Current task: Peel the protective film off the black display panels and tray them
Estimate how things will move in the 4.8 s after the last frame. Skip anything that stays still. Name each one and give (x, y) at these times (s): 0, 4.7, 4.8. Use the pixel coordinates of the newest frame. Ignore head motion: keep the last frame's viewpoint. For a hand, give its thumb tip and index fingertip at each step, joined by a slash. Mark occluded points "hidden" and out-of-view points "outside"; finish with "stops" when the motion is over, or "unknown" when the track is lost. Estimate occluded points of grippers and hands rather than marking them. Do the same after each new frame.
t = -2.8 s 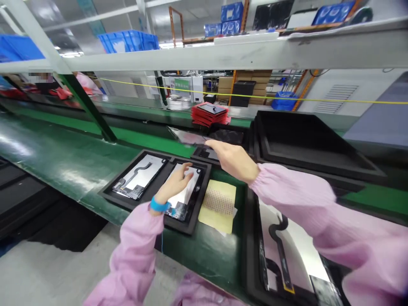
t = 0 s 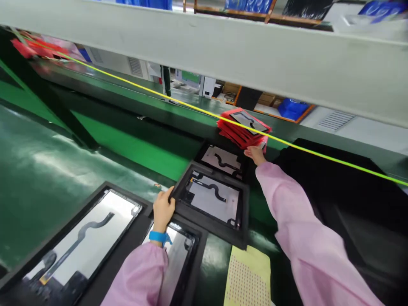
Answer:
black foam tray with a dark-backed panel: (215, 183) (243, 192) (243, 192)

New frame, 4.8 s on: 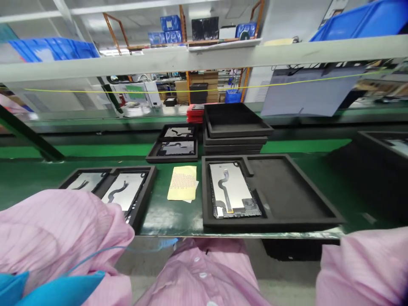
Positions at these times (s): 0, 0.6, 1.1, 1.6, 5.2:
black foam tray with two silver-backed panels: (107, 187) (107, 187) (95, 196) (108, 185) (96, 132)

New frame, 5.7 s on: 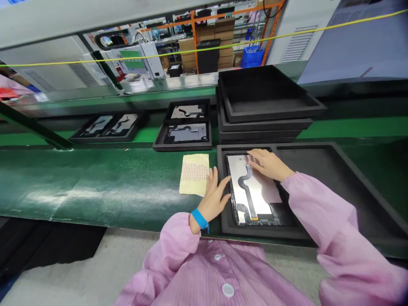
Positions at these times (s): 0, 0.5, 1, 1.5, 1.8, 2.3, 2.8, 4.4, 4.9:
black foam tray with one silver-backed panel: (287, 191) (287, 193) (280, 201) (131, 202) (127, 188) (132, 186) (229, 150) stops
black display panel with silver back: hidden hidden hidden (247, 192) (247, 192) (245, 193) (262, 196) (334, 173) (326, 173)
clear protective film: hidden hidden hidden hidden hidden hidden (254, 188) (260, 172) (256, 174)
left hand: (227, 192)/(229, 177) (229, 194)/(223, 175) (216, 212)/(205, 183) (77, 207)/(78, 205) (76, 194)/(76, 193) (83, 187)/(78, 187) (212, 187)/(207, 169) unknown

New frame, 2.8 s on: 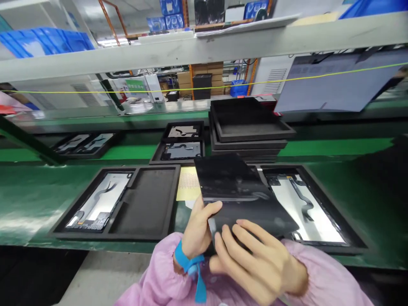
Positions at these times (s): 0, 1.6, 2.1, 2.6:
black display panel with silver back: (239, 197) (302, 184) (297, 185) (275, 195)
clear protective film: (239, 197) (248, 186) (245, 189) (242, 200)
right hand: (218, 276)/(221, 247) (257, 178)/(264, 184) (260, 179)/(255, 175) (261, 173)/(253, 178)

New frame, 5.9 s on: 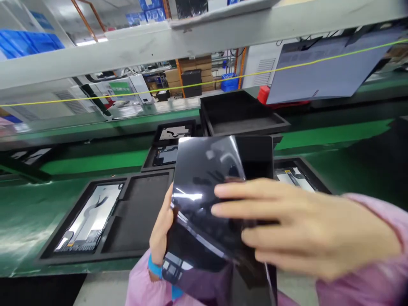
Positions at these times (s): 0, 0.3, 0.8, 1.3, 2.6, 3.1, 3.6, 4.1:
black display panel with silver back: (222, 217) (219, 200) (223, 188) (229, 190) (240, 195) (238, 210) (260, 222) (250, 224)
clear protective film: (210, 200) (204, 170) (197, 157) hidden (147, 211) (142, 212) stops
clear protective film: hidden hidden hidden hidden (240, 195) (231, 205) (280, 235) hidden
left hand: (173, 205)/(176, 181) (177, 185)/(170, 166) (179, 183)/(177, 164) (172, 176)/(176, 160) (148, 202)/(139, 189) (223, 210)/(196, 175) (239, 237)/(205, 173) (226, 226)/(201, 174)
right hand: (256, 247)/(250, 241) (230, 147)/(246, 160) (236, 135)/(241, 148) unknown

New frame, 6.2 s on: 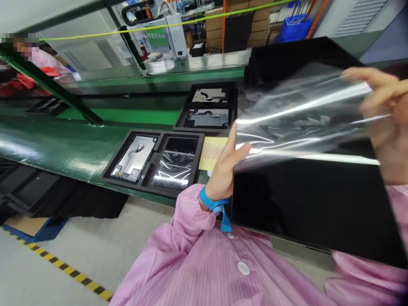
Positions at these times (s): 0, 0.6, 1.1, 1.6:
black display panel with silver back: (306, 170) (277, 188) (276, 195) (159, 123)
clear protective film: (303, 119) (261, 192) (265, 200) hidden
right hand: (384, 92)/(361, 110) (269, 230)/(289, 241) (306, 222)/(317, 238) (323, 158)/(325, 160)

